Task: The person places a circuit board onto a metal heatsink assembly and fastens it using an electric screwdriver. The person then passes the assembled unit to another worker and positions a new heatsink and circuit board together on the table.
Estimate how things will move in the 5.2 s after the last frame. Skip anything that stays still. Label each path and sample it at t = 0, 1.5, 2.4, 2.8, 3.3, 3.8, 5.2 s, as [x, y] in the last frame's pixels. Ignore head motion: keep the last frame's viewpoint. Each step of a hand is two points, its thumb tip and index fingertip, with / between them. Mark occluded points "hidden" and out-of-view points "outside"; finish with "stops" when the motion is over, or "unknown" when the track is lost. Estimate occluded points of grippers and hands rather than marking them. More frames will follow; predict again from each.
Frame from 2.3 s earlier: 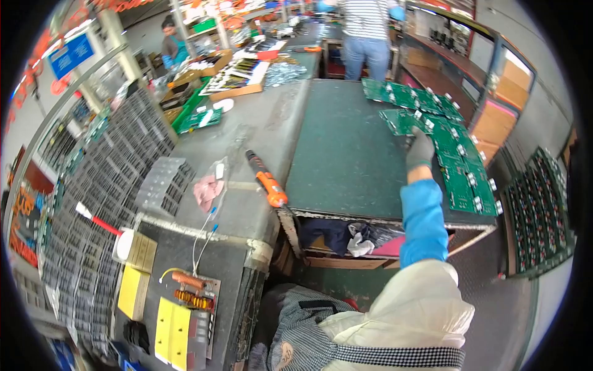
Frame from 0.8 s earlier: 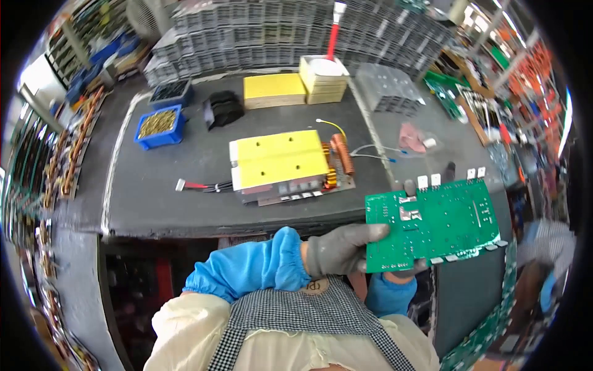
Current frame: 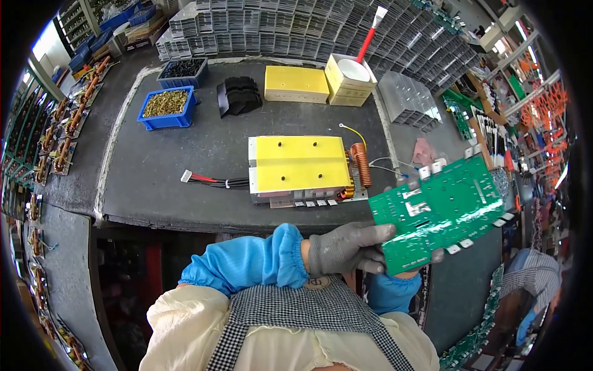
green circuit board: [437, 214] [316, 161] [316, 164] [314, 164] [314, 166] [312, 165] [314, 173]
left hand: [390, 225]/[398, 240] [289, 208]/[272, 128] [278, 205]/[268, 128] [278, 201]/[270, 127] [284, 210]/[269, 128] [281, 206]/[270, 127] [271, 183]/[263, 147]
right hand: [415, 224]/[434, 164] [348, 178]/[327, 130] [343, 192]/[323, 130] [349, 191]/[324, 129] [333, 212]/[327, 133] [314, 210]/[300, 115] [297, 186]/[281, 128]

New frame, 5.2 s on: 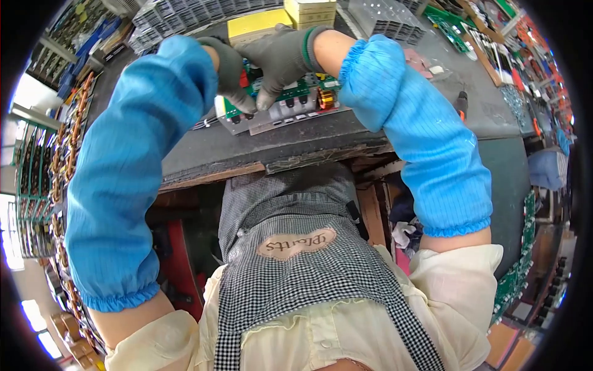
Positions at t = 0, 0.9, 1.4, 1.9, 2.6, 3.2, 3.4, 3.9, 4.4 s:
green circuit board: [285, 91] [282, 87] [274, 85] [279, 85] [280, 86] [278, 87] [279, 89] [276, 89] [276, 85]
white connector with red and black wires: [196, 127] [196, 127] [171, 127] [165, 84] [222, 82] [225, 82] [229, 81] [225, 81] [229, 75]
left hand: [243, 111]/[231, 83] [238, 84]/[218, 58] [176, 129]/[182, 124] [169, 89]/[181, 82] [213, 83]/[214, 96] [220, 85]/[216, 94] [224, 82]/[219, 92] [222, 86]/[221, 95] [222, 102]/[221, 92]
right hand: [268, 105]/[241, 60] [267, 102]/[233, 52] [274, 103]/[231, 58] [274, 114]/[235, 65] [273, 114]/[237, 70] [270, 114]/[235, 71] [267, 117]/[235, 71] [262, 111]/[242, 73] [266, 118]/[245, 73]

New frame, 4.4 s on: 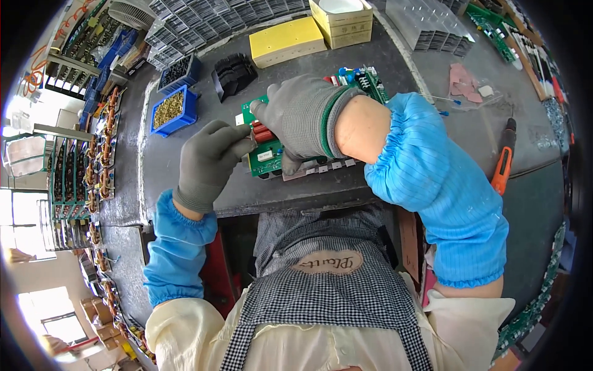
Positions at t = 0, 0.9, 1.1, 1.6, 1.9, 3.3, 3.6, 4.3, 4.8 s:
green circuit board: [310, 125] [309, 130] [308, 125] [305, 126] [307, 124] [295, 126] [321, 120] stops
white connector with red and black wires: [253, 135] [238, 144] [246, 141] [247, 143] [252, 137] [248, 144] stops
left hand: [251, 149]/[249, 137] [244, 152]/[242, 143] [245, 158]/[247, 150] [257, 147]/[259, 145] [265, 147]/[263, 142] [168, 108]/[166, 107] [162, 106]/[161, 104] [159, 113]/[153, 100] [152, 104]/[149, 99]
right hand: [300, 170]/[276, 111] [306, 174]/[270, 103] [307, 170]/[269, 100] [318, 161]/[270, 102] [311, 162]/[263, 101] [294, 170]/[269, 113] [442, 99]/[445, 48] [495, 157]/[491, 139] unknown

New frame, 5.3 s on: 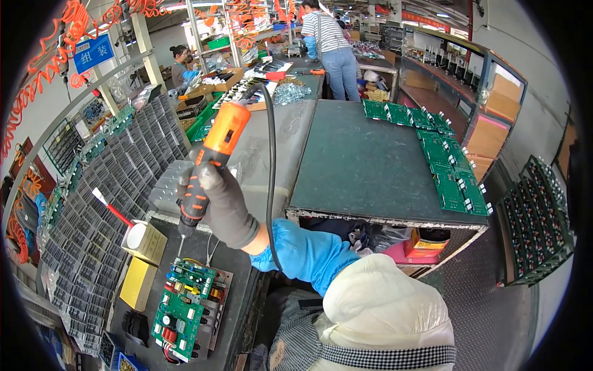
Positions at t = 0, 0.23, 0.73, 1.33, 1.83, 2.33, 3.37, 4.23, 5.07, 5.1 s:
orange and black electric screwdriver: [211, 167] [222, 169] [231, 196] [209, 262] [219, 270] [229, 263] [216, 230] [251, 209] [226, 216] [233, 214]
left hand: outside outside outside [186, 331]/[193, 325] [210, 360]/[221, 361] [200, 363]/[210, 357] outside outside outside/[214, 370] outside/[214, 370]
right hand: [207, 169]/[193, 156] [227, 168]/[199, 156] [210, 226]/[192, 188] [201, 305]/[182, 272] [208, 321]/[178, 267] [205, 301]/[191, 275] [211, 249]/[191, 208] [233, 228]/[216, 198] [218, 233]/[205, 206] [218, 232]/[205, 206]

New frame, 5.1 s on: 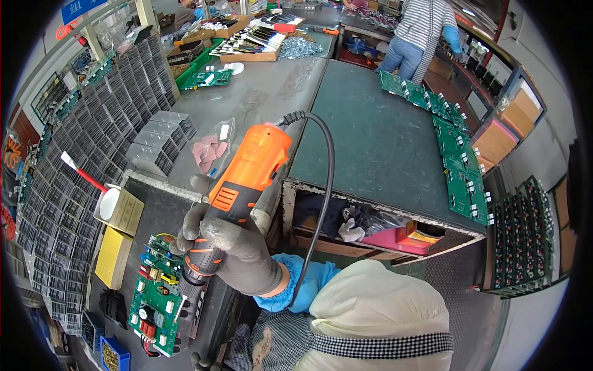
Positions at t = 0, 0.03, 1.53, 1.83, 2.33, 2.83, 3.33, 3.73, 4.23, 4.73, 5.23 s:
orange and black electric screwdriver: [232, 200] [241, 198] [245, 199] [238, 203] [232, 210] [218, 217] [240, 195] [241, 196] [254, 198] [181, 249] [108, 298]
thin black plastic sheet: hidden hidden hidden hidden hidden [112, 319] [118, 312] [120, 304] [130, 321] [141, 351] [149, 337]
left hand: [194, 362]/[197, 356] [195, 362]/[197, 356] [194, 338]/[200, 329] [194, 331]/[197, 321] [192, 328]/[192, 317] outside [109, 306]/[111, 306] [130, 317]/[126, 314] [132, 321]/[127, 322] [135, 345]/[146, 343] [143, 332]/[152, 325]
right hand: [218, 224]/[202, 176] [218, 223]/[203, 176] [219, 228]/[205, 199] [213, 237]/[199, 185] [211, 234]/[194, 191] [229, 197]/[192, 172] [247, 178]/[218, 149] [250, 174]/[220, 153] [261, 177]/[232, 154] [181, 242]/[142, 200] [105, 312]/[69, 254]

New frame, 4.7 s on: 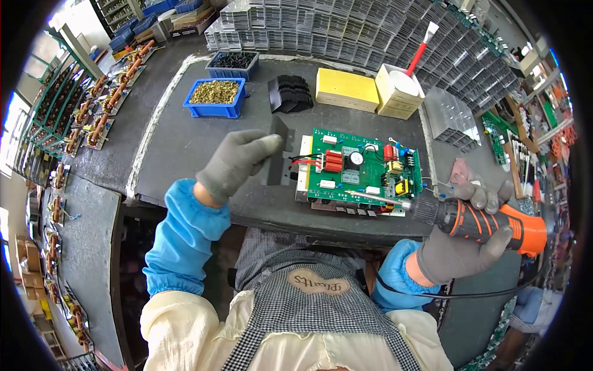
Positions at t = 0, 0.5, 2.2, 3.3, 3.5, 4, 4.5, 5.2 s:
orange and black electric screwdriver: [482, 224] [477, 177] [329, 0] [431, 104] [424, 112] [456, 147] [443, 139] [456, 147]
left hand: [276, 139]/[277, 150] [292, 145]/[296, 152] [262, 155]/[273, 148] [232, 150]/[252, 161] [233, 150]/[254, 158] [235, 154]/[256, 165] [256, 165]/[265, 178] [206, 158]/[222, 142]
right hand: [507, 240]/[503, 181] [493, 193]/[490, 115] [286, 59]/[301, 30] [391, 117]/[405, 74] [390, 122]/[405, 82] [440, 158]/[428, 123] [440, 135]/[425, 116] [463, 142]/[442, 106]

